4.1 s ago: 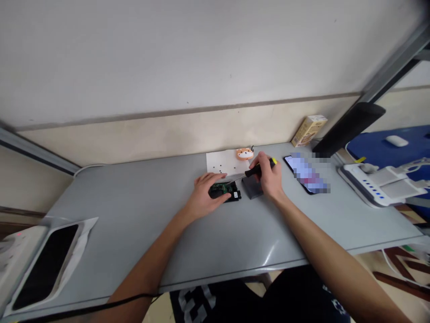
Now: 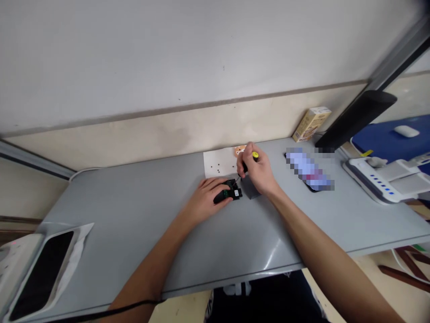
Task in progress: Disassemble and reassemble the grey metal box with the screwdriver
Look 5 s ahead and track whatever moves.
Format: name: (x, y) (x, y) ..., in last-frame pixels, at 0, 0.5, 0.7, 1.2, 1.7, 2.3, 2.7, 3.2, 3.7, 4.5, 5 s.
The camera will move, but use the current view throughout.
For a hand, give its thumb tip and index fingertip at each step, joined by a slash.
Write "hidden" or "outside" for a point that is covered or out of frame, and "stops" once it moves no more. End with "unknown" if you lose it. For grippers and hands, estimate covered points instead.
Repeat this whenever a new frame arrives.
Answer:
right hand: (248, 145)/(243, 160) (252, 145)/(244, 158) (251, 145)/(243, 155) (251, 145)/(244, 154) (253, 144)/(246, 156) (252, 144)/(245, 153) (252, 143)/(245, 153) (251, 145)/(249, 152) (247, 153)/(245, 160) (255, 142)/(244, 145) (254, 144)/(243, 150)

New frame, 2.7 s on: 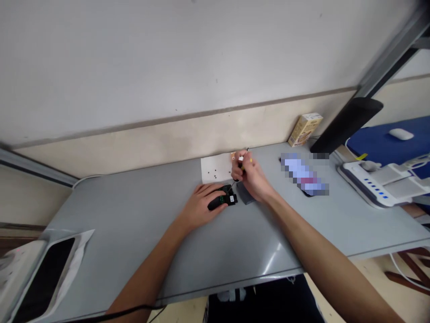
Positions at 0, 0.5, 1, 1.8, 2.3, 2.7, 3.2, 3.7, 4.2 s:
black and yellow screwdriver: (240, 166) (245, 170) (239, 173) (240, 169) (236, 168) (236, 168) (248, 157) (236, 163) (232, 168)
left hand: (225, 203)/(228, 196) (225, 203)/(228, 195) (225, 203)/(228, 196) (225, 204)/(227, 195) (225, 204)/(228, 196) (225, 204)/(228, 195) (219, 199)/(224, 193) (209, 188)/(211, 183) (211, 189)/(212, 186)
right hand: (243, 152)/(238, 161) (242, 154)/(242, 160) (238, 162)/(238, 168) (247, 150)/(237, 153) (245, 152)/(236, 158) (238, 158)/(231, 158) (253, 147)/(252, 148) (243, 152)/(241, 154) (239, 156)/(236, 158)

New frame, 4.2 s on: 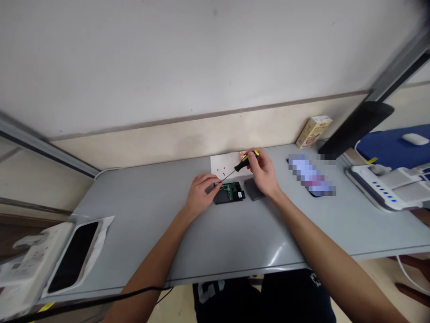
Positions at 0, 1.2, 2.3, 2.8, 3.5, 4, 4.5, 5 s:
black and yellow screwdriver: (242, 164) (224, 167) (229, 168) (229, 168) (225, 166) (224, 163) (225, 167) (223, 170)
right hand: (249, 154)/(245, 155) (217, 166)/(227, 166) (231, 150)/(226, 160) (233, 148)/(227, 160) (218, 150)/(224, 161) (224, 152)/(225, 158) (225, 151)/(228, 156) (226, 152)/(222, 157)

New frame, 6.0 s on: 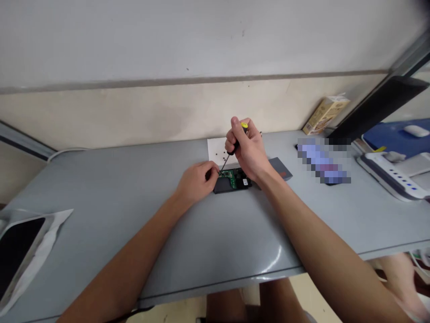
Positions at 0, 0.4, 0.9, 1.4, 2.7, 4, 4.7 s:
black and yellow screwdriver: (234, 146) (234, 141) (233, 140) (236, 140) (237, 141) (234, 142) (286, 174)
grey metal box cover: (277, 170) (277, 170) (277, 170) (277, 170) (277, 170) (277, 170) (267, 175)
left hand: (216, 171)/(220, 174) (215, 171)/(220, 173) (215, 172)/(220, 174) (214, 173)/(221, 174) (214, 173)/(220, 174) (216, 172)/(220, 177) (219, 194)/(223, 166)
right hand: (237, 115)/(234, 127) (244, 112)/(234, 128) (243, 114)/(234, 127) (247, 112)/(235, 122) (246, 111)/(240, 130) (244, 113)/(234, 130) (278, 186)/(266, 165)

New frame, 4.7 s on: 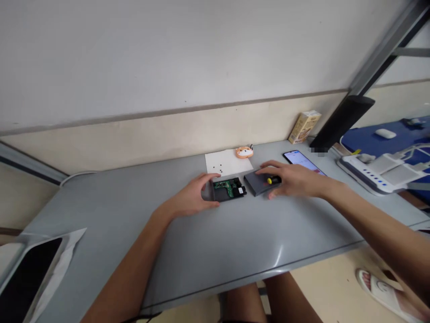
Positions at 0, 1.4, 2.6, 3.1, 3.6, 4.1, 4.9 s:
black and yellow screwdriver: (274, 180) (250, 153) (246, 160) (252, 158) (249, 161) (250, 158) (257, 152)
metal box base with green circuit board: (228, 189) (237, 193) (237, 191) (234, 185) stops
grey metal box cover: (259, 182) (239, 185) (237, 184) (233, 174) stops
left hand: (218, 203)/(220, 178) (230, 204)/(225, 175) (224, 190)/(225, 184) (216, 177)/(211, 194) (215, 182)/(221, 176) (216, 187)/(220, 187) (219, 185)/(222, 181)
right hand: (268, 192)/(257, 174) (265, 139)/(253, 150) (250, 150)/(245, 160) (256, 146)/(254, 155) (252, 148)/(249, 158) (254, 146)/(249, 156) (264, 139)/(257, 148)

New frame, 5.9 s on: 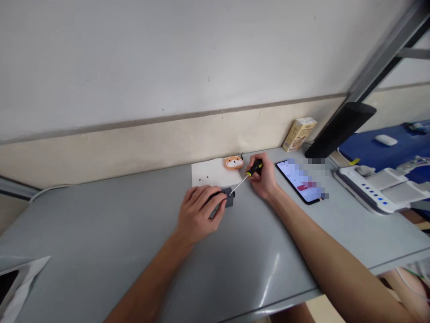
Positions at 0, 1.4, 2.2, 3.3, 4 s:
black and yellow screwdriver: (253, 169) (236, 168) (247, 166) (247, 169) (238, 174)
metal box base with green circuit board: (223, 203) (221, 205) (226, 201) (224, 192) (222, 192)
left hand: (221, 201)/(226, 197) (214, 207)/(229, 197) (215, 195)/(220, 190) (212, 196)/(213, 205) (196, 193)/(206, 198)
right hand: (255, 156)/(254, 166) (238, 159)/(232, 167) (252, 156)/(248, 163) (250, 157)/(248, 165) (240, 162)/(239, 171)

